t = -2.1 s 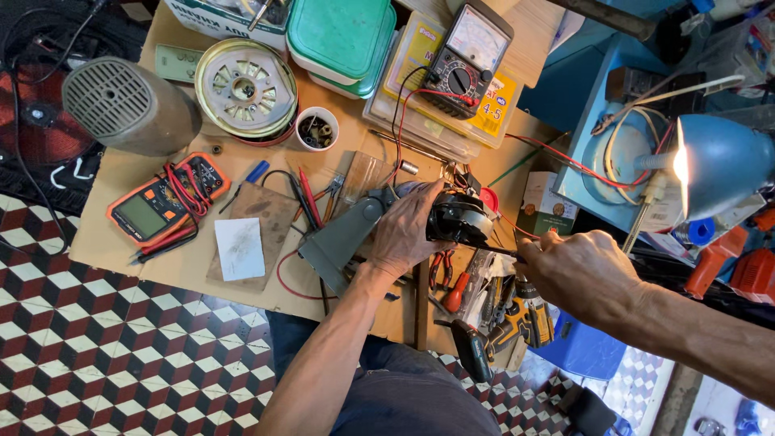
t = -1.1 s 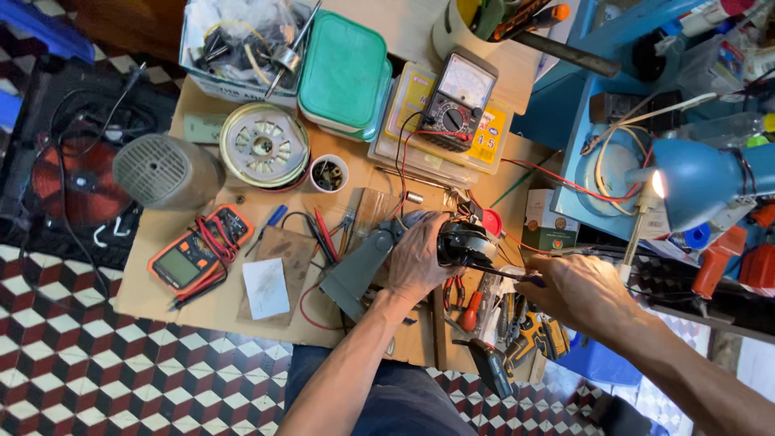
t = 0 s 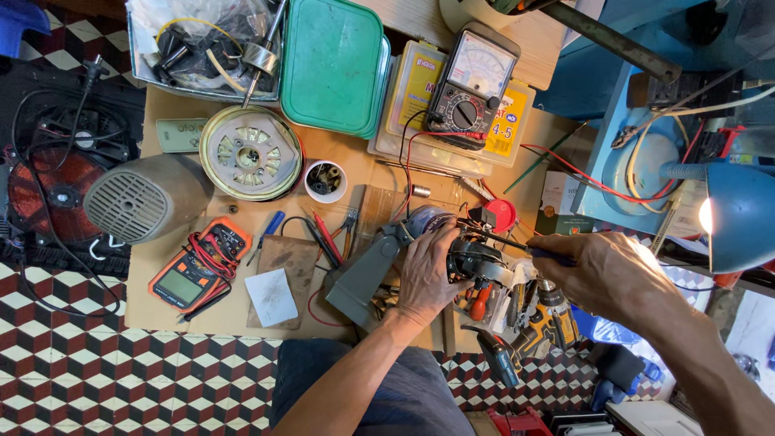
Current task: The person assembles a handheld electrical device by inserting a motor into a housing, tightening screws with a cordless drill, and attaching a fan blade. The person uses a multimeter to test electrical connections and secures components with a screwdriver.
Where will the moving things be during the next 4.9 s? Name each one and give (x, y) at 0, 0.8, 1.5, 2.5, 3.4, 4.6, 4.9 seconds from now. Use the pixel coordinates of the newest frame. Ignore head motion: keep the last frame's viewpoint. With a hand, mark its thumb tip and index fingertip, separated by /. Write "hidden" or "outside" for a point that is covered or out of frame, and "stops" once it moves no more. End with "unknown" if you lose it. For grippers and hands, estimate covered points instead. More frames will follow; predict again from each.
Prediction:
metal fan motor: (475, 259) (481, 262) (478, 262) (481, 259) (482, 261) (494, 252) (482, 245)
purple-handled screwdriver: (539, 252) (515, 241) (511, 243) (511, 240) (519, 247) (477, 269) (485, 259)
left hand: (475, 286)/(455, 228) (473, 287)/(458, 230) (478, 288)/(455, 230) (483, 284)/(457, 229) (484, 285)/(458, 231) (509, 276)/(481, 217) (502, 253)/(476, 222)
right hand: (535, 264)/(537, 249) (547, 261)/(520, 234) (554, 264)/(522, 238) (550, 278)/(520, 232) (532, 264)/(533, 255) (489, 272)/(499, 259) (492, 305)/(506, 285)

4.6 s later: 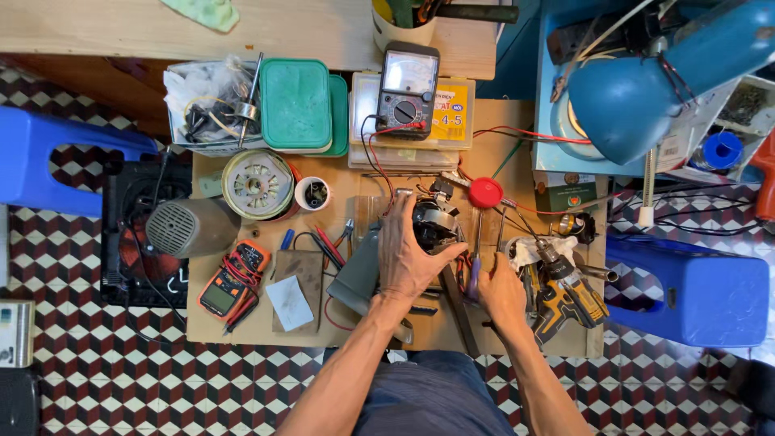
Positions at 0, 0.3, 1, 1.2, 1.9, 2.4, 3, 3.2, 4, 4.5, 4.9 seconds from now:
metal fan motor: (434, 225) (425, 222) (347, 219) (346, 213) (321, 208) (327, 209) (340, 216) (340, 219) (347, 224) (349, 228) (352, 230)
gray plastic fan bracket: (357, 276) (357, 276) (361, 294) (357, 288) (353, 285) (352, 288) (356, 296) (355, 296) (361, 299) stops
small stained rag: hidden hidden (416, 240) (406, 231) (410, 223) (404, 221) stops
left hand: (460, 248)/(409, 195) (448, 228)/(411, 203) (310, 210)/(326, 206) (311, 207)/(324, 204) (284, 210)/(299, 211) (288, 208)/(308, 205) (304, 209)/(320, 215) (304, 209)/(317, 216) (313, 216)/(328, 221) (315, 221)/(330, 224) (318, 225)/(334, 227)
right hand: (483, 268)/(496, 257) (480, 294)/(496, 275) (438, 260)/(448, 239) (419, 239)/(423, 214) (423, 244)/(423, 227) (412, 247)/(398, 231) (402, 232)/(397, 242) (404, 229)/(400, 256) (413, 232)/(411, 259) (406, 249)/(406, 260) (418, 242)/(408, 271)

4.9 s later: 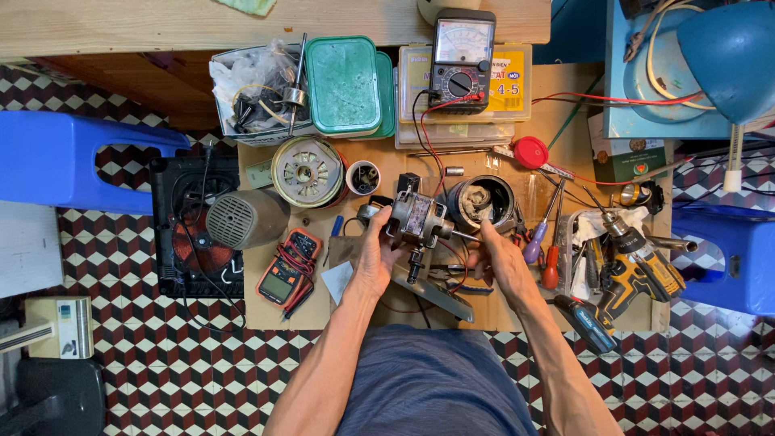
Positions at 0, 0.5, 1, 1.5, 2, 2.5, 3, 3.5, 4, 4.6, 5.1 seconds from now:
metal fan motor: (417, 217) (417, 217) (413, 217) (413, 214) (413, 216) (421, 219) (410, 232) (409, 228) (466, 203) (483, 194) (572, 172)
gray plastic fan bracket: (426, 287) (427, 287) (427, 286) (427, 286) (428, 288) (432, 291) (429, 294) (420, 291) (422, 264) (427, 258) (434, 251)
left hand: (383, 213)/(396, 215) (383, 213)/(394, 214) (379, 212)/(390, 212) (378, 210)/(389, 211) (380, 209)/(391, 210) (387, 214)/(400, 214) (383, 229)/(396, 225) (382, 222)/(396, 213) (415, 263)/(387, 243) (432, 268)/(406, 239) (442, 275)/(432, 228)
right hand: (490, 227)/(477, 257) (483, 230)/(476, 258) (483, 223)/(480, 258) (488, 222)/(478, 256) (482, 228)/(476, 250) (485, 243)/(480, 249) (422, 234)/(439, 216) (416, 247)/(436, 221) (468, 199)/(475, 204) (488, 202)/(504, 189) (572, 220)/(623, 156)

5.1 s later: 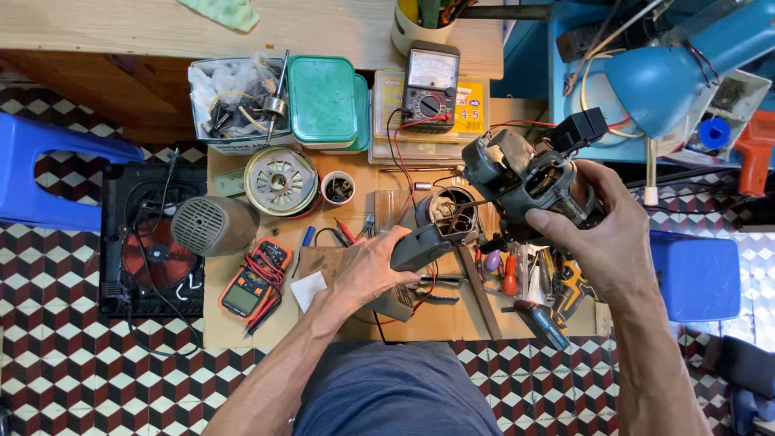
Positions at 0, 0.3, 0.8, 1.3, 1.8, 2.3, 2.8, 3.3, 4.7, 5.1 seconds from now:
metal fan motor: (533, 182) (544, 186) (519, 186) (504, 191) (502, 196) (499, 187) (500, 186) (512, 187) (472, 183) (482, 179)
gray plastic fan bracket: (409, 257) (414, 248) (411, 244) (410, 243) (407, 240) (407, 240) (411, 245) (414, 244) (398, 230) (392, 225)
left hand: (417, 279)/(407, 236) (417, 269)/(413, 228) (409, 265)/(412, 228) (412, 265)/(415, 228) (403, 264)/(409, 224) (405, 264)/(408, 224) (413, 269)/(411, 231) (417, 265)/(410, 231) (394, 249)/(405, 203) (387, 247)/(401, 195)
right hand: (535, 219)/(570, 170) (539, 228)/(586, 167) (514, 227)/(562, 169) (500, 228)/(547, 173) (498, 232)/(544, 176) (493, 222)/(538, 169) (493, 219)/(537, 171) (510, 221)/(550, 175) (473, 224)/(512, 160) (487, 207)/(519, 161)

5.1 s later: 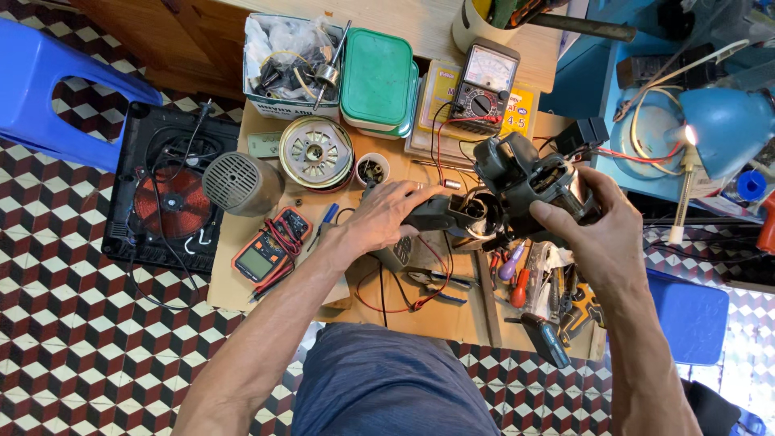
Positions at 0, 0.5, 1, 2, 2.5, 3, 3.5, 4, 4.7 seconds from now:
metal fan motor: (535, 184) (564, 209) (544, 194) (526, 190) (493, 194) (477, 197) (489, 194) (484, 200) (494, 208)
gray plastic fan bracket: (424, 214) (437, 213) (428, 220) (388, 208) (383, 235) (398, 234) (396, 242) (392, 247) (417, 235)
left hand: (413, 235)/(441, 186) (432, 231)/(451, 181) (454, 233)/(472, 195) (475, 201)/(454, 187) (477, 239)/(455, 212) (453, 214)/(461, 224) (448, 208)/(459, 211) (458, 207)/(461, 208) (432, 254)/(416, 194)
right hand: (538, 212)/(572, 174) (585, 204)/(579, 199) (587, 190)/(561, 177) (547, 198)/(540, 179) (493, 226)/(529, 172) (469, 229)/(513, 180) (483, 221)/(523, 183) (481, 228)/(519, 188) (487, 234)/(529, 195)

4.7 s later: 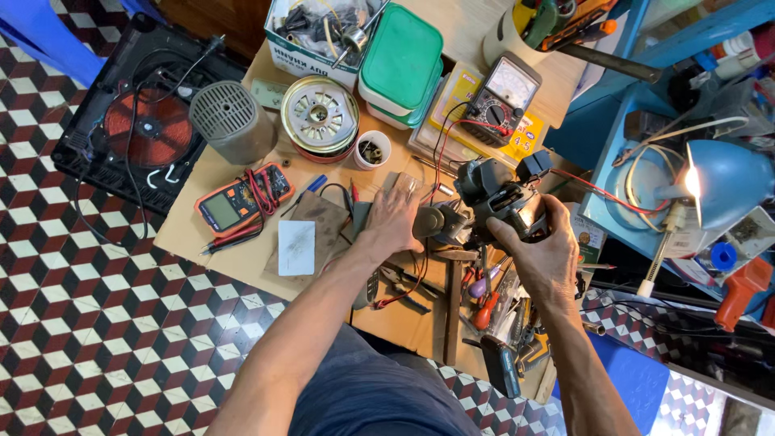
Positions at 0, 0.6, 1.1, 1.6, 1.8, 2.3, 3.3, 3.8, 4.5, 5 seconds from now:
metal fan motor: (504, 202) (531, 201) (540, 194) (538, 189) (531, 190) (515, 199) (509, 176) (499, 183) (464, 198) (443, 177)
gray plastic fan bracket: (412, 224) (383, 220) (385, 213) (384, 211) (384, 211) (380, 203) (382, 199) (383, 194) (392, 246) (390, 247)
left hand: (422, 248)/(422, 184) (422, 252)/(436, 205) (432, 249)/(453, 204) (435, 249)/(453, 203) (432, 246)/(452, 202) (430, 245)/(447, 201) (437, 232)/(450, 190) (437, 232)/(449, 190) (422, 265)/(435, 228) (429, 253)/(424, 210)
right hand: (493, 225)/(539, 199) (523, 237)/(576, 192) (530, 233)/(582, 183) (529, 229)/(579, 180) (523, 233)/(572, 181) (505, 245)/(558, 174) (499, 210)/(545, 167) (499, 219)/(537, 162) (466, 219)/(488, 187) (429, 183)/(468, 182)

